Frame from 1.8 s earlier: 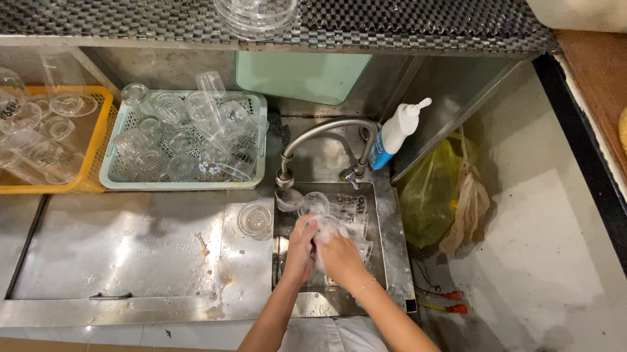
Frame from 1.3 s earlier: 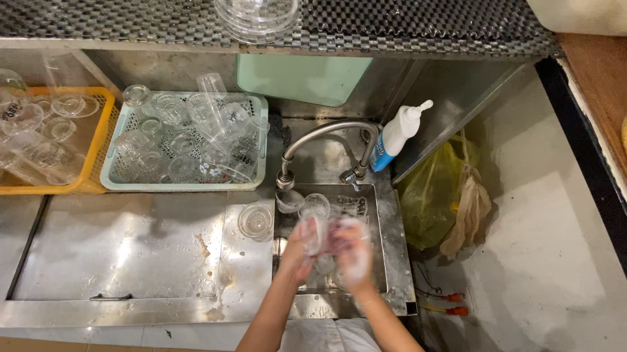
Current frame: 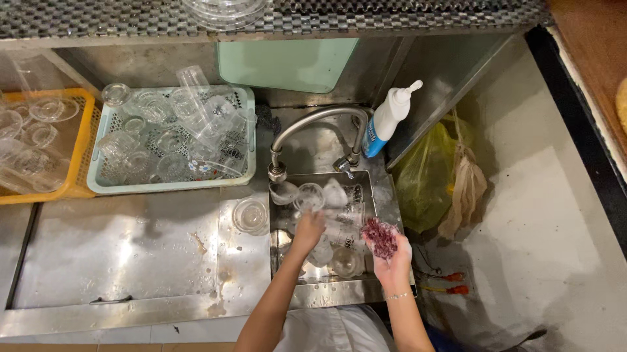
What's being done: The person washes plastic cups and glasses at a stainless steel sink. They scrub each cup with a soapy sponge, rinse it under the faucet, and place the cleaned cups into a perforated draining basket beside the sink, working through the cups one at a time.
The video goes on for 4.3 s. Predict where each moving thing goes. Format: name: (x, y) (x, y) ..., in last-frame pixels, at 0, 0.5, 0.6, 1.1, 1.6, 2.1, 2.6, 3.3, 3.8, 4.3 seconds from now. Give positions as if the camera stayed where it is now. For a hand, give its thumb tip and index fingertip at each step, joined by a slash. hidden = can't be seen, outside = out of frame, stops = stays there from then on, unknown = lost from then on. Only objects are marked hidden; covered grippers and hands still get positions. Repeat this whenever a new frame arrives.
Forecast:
dark red scrubbing sponge: (379, 238) (340, 236) (337, 239) (339, 235) (365, 223) (330, 239) (325, 240) (315, 235) (323, 226) (325, 237)
clear plastic dome lid: (250, 215) (256, 209) (254, 210) (263, 216) (335, 225) (326, 228) (327, 230) (318, 232) (319, 220) (324, 236)
left hand: (326, 208)/(319, 204) (264, 226)/(267, 223) (262, 224)/(264, 224) (275, 218)/(273, 223) (329, 208)/(338, 204) (318, 215)/(326, 202) (326, 225)/(330, 209) (306, 212)/(327, 207) (313, 215)/(317, 198) (315, 215)/(324, 212)
right hand: (395, 229)/(384, 225) (348, 224)/(343, 222) (345, 225)/(340, 223) (348, 225)/(341, 215) (356, 223)/(360, 214) (327, 249)/(320, 238) (328, 245)/(323, 239) (328, 253)/(314, 233) (326, 240)/(320, 222) (327, 240)/(327, 220)

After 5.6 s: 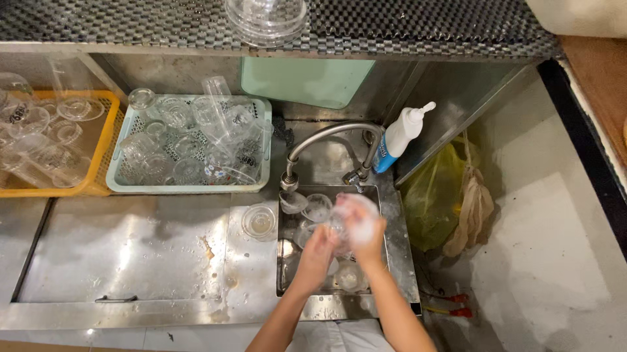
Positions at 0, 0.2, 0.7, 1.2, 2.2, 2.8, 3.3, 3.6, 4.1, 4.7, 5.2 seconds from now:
dark red scrubbing sponge: (349, 219) (335, 224) (340, 223) (340, 210) (368, 232) (330, 228) (340, 232) (349, 228) (357, 249) (377, 257) (351, 255)
clear plastic dome lid: (335, 230) (323, 222) (322, 221) (324, 223) (302, 216) (320, 226) (318, 220) (336, 239) (345, 231) (323, 213) (331, 206)
left hand: (334, 237)/(336, 235) (320, 223)/(322, 227) (312, 226)/(312, 225) (319, 237)/(322, 231) (280, 221)/(291, 209) (317, 229)/(319, 226) (317, 233)/(315, 237) (335, 253)/(335, 237) (350, 229)/(345, 225) (321, 208)/(324, 206) (267, 237)/(268, 233)
right hand: (342, 212)/(335, 208) (336, 232)/(337, 211) (336, 233)/(338, 213) (334, 209)/(330, 198) (381, 207)/(374, 201) (333, 229)/(327, 216) (341, 226)/(341, 214) (344, 216)/(342, 208) (367, 242)/(352, 241) (383, 252)/(374, 244) (360, 234)/(353, 233)

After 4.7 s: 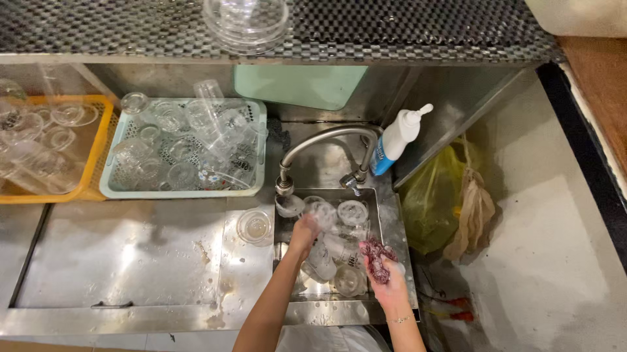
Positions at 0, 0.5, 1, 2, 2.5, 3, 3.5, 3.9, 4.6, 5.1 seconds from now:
dark red scrubbing sponge: (376, 259) (350, 258) (342, 262) (343, 234) (333, 252) (325, 254) (330, 251) (320, 238) (325, 244) (315, 246)
clear plastic dome lid: (254, 226) (254, 226) (258, 226) (339, 240) (335, 245) (327, 245) (328, 256) (320, 243) stops
left hand: (319, 210)/(323, 208) (265, 240)/(267, 235) (274, 233)/(269, 234) (334, 237)/(336, 221) (325, 232)/(337, 221) (326, 235)/(330, 220) (321, 235)/(333, 227) (308, 223)/(325, 219) (317, 231)/(324, 220) (309, 224)/(321, 213)
right hand: (382, 254)/(373, 246) (359, 237)/(352, 235) (349, 240)/(347, 239) (338, 256)/(336, 241) (324, 271)/(326, 245) (317, 267)/(324, 238) (335, 234)/(330, 234) (332, 238)/(336, 232) (326, 255)/(326, 232) (309, 266)/(319, 229)

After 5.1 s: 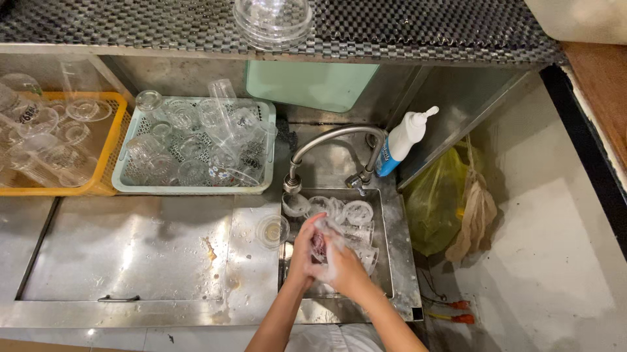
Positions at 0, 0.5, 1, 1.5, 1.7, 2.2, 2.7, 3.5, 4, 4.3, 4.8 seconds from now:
dark red scrubbing sponge: (320, 244) (368, 223) (386, 222) (344, 221) (326, 244) (327, 227) (336, 231) (331, 237) (338, 236) (326, 238) (358, 258)
clear plastic dome lid: (325, 240) (340, 243) (306, 225) (323, 230) (318, 235) (320, 234) (317, 218) (321, 237) (330, 238) (319, 234) (331, 230)
left hand: (314, 223)/(325, 213) (322, 235)/(328, 235) (284, 223)/(294, 217) (309, 231)/(316, 231) (311, 232)/(317, 227) (323, 235)/(325, 226) (299, 222)/(306, 216) (323, 234)/(327, 224) (318, 236)/(328, 228) (314, 233)/(321, 224) (316, 220)/(323, 218)
right hand: (314, 265)/(325, 228) (361, 224)/(366, 219) (394, 220)/(405, 216) (338, 219)/(337, 202) (316, 235)/(318, 231) (322, 225)/(319, 215) (339, 234)/(340, 210) (323, 233)/(324, 228) (329, 223)/(323, 210) (319, 249)/(311, 240) (364, 245)/(350, 243)

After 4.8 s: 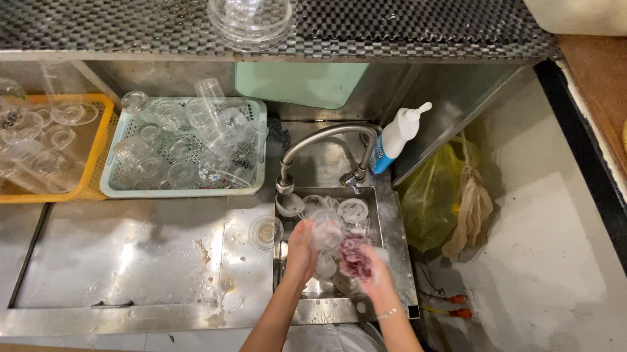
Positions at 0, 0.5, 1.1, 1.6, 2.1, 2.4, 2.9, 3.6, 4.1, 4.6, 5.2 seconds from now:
dark red scrubbing sponge: (355, 255) (393, 252) (352, 249) (327, 246) (317, 250) (320, 259) (330, 256) (352, 244) (320, 235) (317, 235) (359, 224)
clear plastic dome lid: (325, 230) (329, 216) (335, 209) stops
clear plastic dome lid: (265, 232) (265, 232) (283, 229) (321, 248) (316, 245) (318, 250) (330, 252) (307, 232) (312, 226) (309, 221) (323, 242)
left hand: (311, 219)/(318, 217) (324, 218)/(329, 211) (274, 231)/(274, 222) (308, 237)/(318, 220) (309, 232)/(319, 220) (314, 237)/(324, 226) (309, 239)/(324, 238) (294, 226)/(300, 227) (302, 235)/(304, 228) (302, 227)/(303, 230) (314, 230)/(323, 223)
right hand: (361, 242)/(346, 241) (411, 247)/(402, 238) (357, 246)/(354, 239) (321, 252)/(319, 233) (316, 269)/(313, 243) (310, 270)/(310, 259) (321, 251)/(325, 249) (343, 242)/(348, 246) (305, 257)/(300, 251) (308, 248)/(304, 231) (365, 202)/(355, 207)

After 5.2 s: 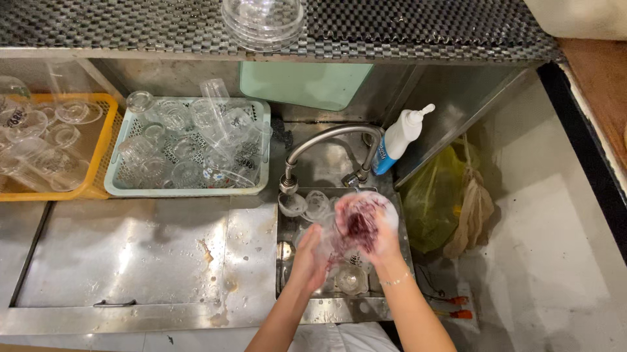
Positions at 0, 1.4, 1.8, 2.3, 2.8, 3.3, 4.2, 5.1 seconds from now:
dark red scrubbing sponge: (362, 224) (333, 235) (339, 238) (336, 233) (318, 249) (328, 248) (344, 245) (333, 247)
clear plastic dome lid: (326, 242) (325, 248) (318, 233) (325, 240) (321, 242) (325, 241) (337, 243) (330, 243)
left hand: (316, 231)/(325, 224) (311, 237)/(319, 237) (299, 226)/(314, 218) (306, 226)/(324, 218) (312, 227)/(323, 220) (328, 236)/(331, 223) (345, 251)/(334, 220) (327, 243)/(327, 225)
right hand: (368, 202)/(358, 208) (326, 223)/(324, 215) (334, 245)/(334, 237) (345, 237)/(343, 217) (324, 256)/(316, 240) (323, 254)/(322, 246) (350, 242)/(340, 230) (326, 247)/(328, 243)

